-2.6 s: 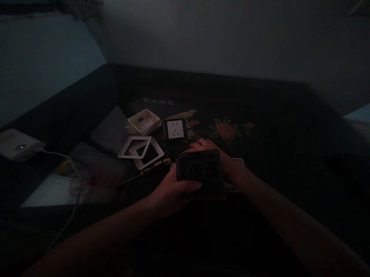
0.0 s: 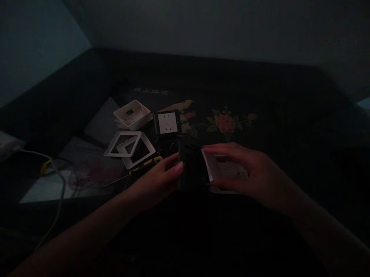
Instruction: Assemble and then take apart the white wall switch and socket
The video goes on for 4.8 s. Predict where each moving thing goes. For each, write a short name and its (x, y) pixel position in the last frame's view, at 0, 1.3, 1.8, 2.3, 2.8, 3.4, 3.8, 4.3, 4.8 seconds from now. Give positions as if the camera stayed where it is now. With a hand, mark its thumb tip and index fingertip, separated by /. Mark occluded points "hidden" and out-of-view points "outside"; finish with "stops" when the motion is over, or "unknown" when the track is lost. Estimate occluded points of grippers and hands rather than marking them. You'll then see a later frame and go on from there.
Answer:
dark grey switch module: (194, 166) (189, 172) (191, 173) (193, 172) (213, 168) (239, 187) (239, 190) (238, 191) (237, 196)
white switch rocker: (210, 165) (206, 169) (205, 175) (203, 173) (219, 171) (252, 190) (251, 193) (250, 196) (247, 200)
white switch rocker: hidden hidden hidden hidden (168, 177) (172, 170) (195, 173) (191, 168) (194, 189)
left hand: (185, 164)/(199, 156) (190, 173)/(199, 156) (206, 193)/(200, 155) (206, 190)/(196, 153) (183, 155)/(185, 147) (168, 177)/(173, 159) (185, 177)/(199, 161) (192, 175)/(192, 170) (195, 191)/(192, 190)
right hand: (209, 179)/(201, 150) (201, 187)/(199, 153) (198, 181)/(194, 163) (197, 181)/(198, 149) (208, 163)/(209, 155) (249, 175)/(240, 170) (247, 180)/(237, 172) (246, 183)/(237, 173) (238, 188)/(234, 177)

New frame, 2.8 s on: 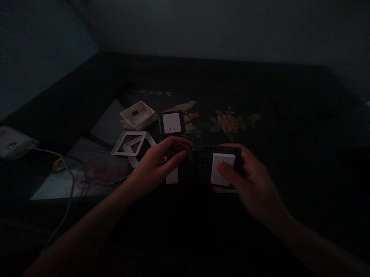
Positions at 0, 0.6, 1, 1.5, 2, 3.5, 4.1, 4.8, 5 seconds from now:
dark grey switch module: (216, 166) (243, 185) (243, 188) (242, 190) (241, 194) (228, 194) (227, 200) (221, 203) (219, 200)
white switch rocker: (223, 169) (256, 189) (255, 191) (254, 194) (251, 198) (237, 199) (232, 203) (227, 208) (227, 208)
white switch rocker: (172, 175) (175, 169) (198, 172) (195, 167) (198, 186) (206, 183) (211, 197) (207, 202) (205, 203)
left hand: (187, 154)/(189, 146) (172, 176)/(177, 159) (188, 176)/(203, 160) (196, 173)/(195, 168) (199, 189)/(196, 188) (204, 199)/(215, 161) (212, 223)/(220, 177) (211, 203)/(215, 183) (214, 211)/(218, 178)
right hand: (212, 161)/(212, 154) (252, 174)/(243, 169) (251, 178)/(240, 171) (250, 181)/(241, 172) (242, 186)/(237, 175) (234, 191)/(225, 176) (227, 196)/(219, 179) (222, 205)/(214, 185) (222, 211)/(212, 190)

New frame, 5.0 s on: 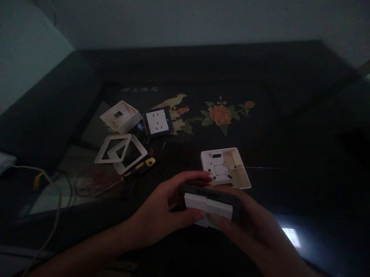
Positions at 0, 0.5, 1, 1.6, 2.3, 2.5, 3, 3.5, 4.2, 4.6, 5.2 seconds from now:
dark grey switch module: (210, 205) (210, 206) (215, 203) (206, 195) (93, 117) (45, 109) (133, 141) (136, 140) stops
white switch rocker: (219, 213) (218, 212) (225, 210) (214, 197) (92, 111) (41, 102) (136, 139) (140, 138) stops
white switch rocker: (196, 209) (197, 210) (201, 206) (192, 195) (74, 123) (25, 115) (122, 141) (128, 142) (130, 144) hidden hidden
white mounting box: (225, 168) (225, 168) (225, 168) (225, 168) (222, 171) (223, 171) (204, 177) (183, 168) (175, 147) (171, 139) (171, 132)
left hand: (205, 217)/(208, 179) (203, 214)/(208, 188) (206, 223)/(204, 171) (196, 204)/(192, 169) (104, 135)/(90, 102) (71, 121)/(48, 100) (138, 150)/(129, 129) (142, 150)/(134, 128) (142, 151)/(138, 128) (139, 149)/(139, 127) (143, 150)/(142, 130)
right hand: (213, 216)/(202, 194) (212, 217)/(201, 193) (216, 206)/(207, 186) (240, 197)/(229, 171) (228, 186)/(221, 165) (229, 185)/(219, 168) (222, 187)/(208, 181) (205, 177)/(198, 180) (188, 160)/(187, 159) (179, 152)/(177, 143) (181, 149)/(175, 138)

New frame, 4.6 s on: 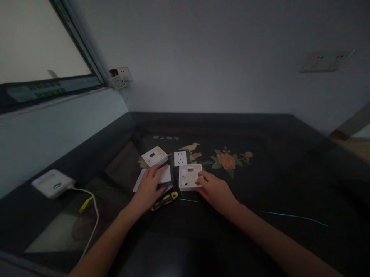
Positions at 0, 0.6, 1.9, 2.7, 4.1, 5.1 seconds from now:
left hand: (164, 183)/(167, 166) (167, 184)/(168, 168) (234, 226)/(233, 241) (233, 233)/(236, 245) (234, 233)/(238, 245) (144, 143)/(141, 137)
right hand: (196, 189)/(194, 180) (198, 186)/(193, 177) (223, 205)/(230, 218) (222, 206)/(229, 219) (223, 206)/(229, 219) (206, 194)/(198, 189)

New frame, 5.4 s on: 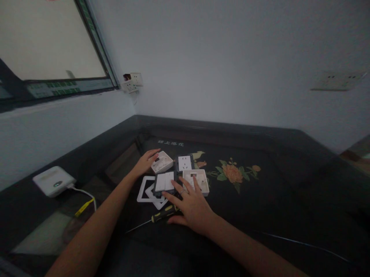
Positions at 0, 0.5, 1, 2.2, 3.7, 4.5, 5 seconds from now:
dark grey switch module: (165, 182) (168, 183) (191, 197) (216, 213) (192, 189) (208, 207) (210, 216)
white switch rocker: (169, 181) (173, 182) (195, 196) (221, 214) (195, 187) (212, 206) (215, 215)
white switch rocker: (161, 182) (164, 183) (184, 195) (209, 211) (185, 191) (201, 209) (203, 217)
white mounting box: (195, 182) (197, 181) (224, 194) (244, 200) (256, 209) (261, 215) (261, 216)
white mounting box: (163, 162) (169, 161) hidden (205, 174) stops
white socket module with grey rim: (184, 163) (189, 162) hidden (223, 165) stops
white square cover frame: (148, 189) (153, 191) (174, 202) hidden (193, 223) (185, 216) (180, 212)
white square cover frame: (160, 195) (163, 196) (184, 211) (211, 234) (211, 215) (211, 215) (217, 217)
yellow and black screwdriver: (159, 215) (159, 215) (191, 227) (233, 249) (238, 250) (238, 250) (234, 255)
right hand: (165, 224)/(163, 193) (173, 215)/(168, 199) (207, 230)/(203, 217) (260, 255)/(248, 244) (263, 236)/(254, 226) (260, 242)/(251, 231) (247, 264)/(241, 246)

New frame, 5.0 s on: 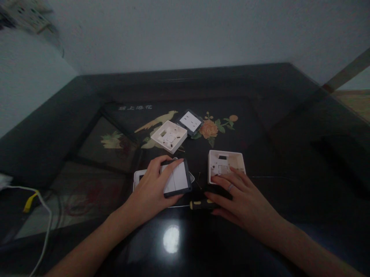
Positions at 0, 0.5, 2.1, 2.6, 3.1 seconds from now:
dark grey switch module: (175, 178) (163, 165) (176, 202) (189, 200) (188, 199)
white switch rocker: (180, 176) (167, 164) hidden (191, 199) (191, 200)
white switch rocker: (169, 180) (157, 167) hidden (181, 201) (180, 205)
white mounting box: (227, 167) (221, 173) (220, 177) stops
white square cover frame: (143, 182) (135, 167) (138, 176) stops
white square cover frame: (183, 178) (172, 168) (159, 168) stops
yellow and black screwdriver: (199, 205) (194, 214) (277, 178) (289, 208) (283, 216)
left hand: (176, 190)/(181, 160) (165, 177)/(170, 150) (153, 217)/(190, 174) (194, 219)/(195, 174) (198, 221)/(196, 174)
right hand: (212, 207)/(207, 196) (207, 215)/(203, 203) (280, 177)/(277, 168) (302, 204)/(296, 192) (293, 215)/(292, 204)

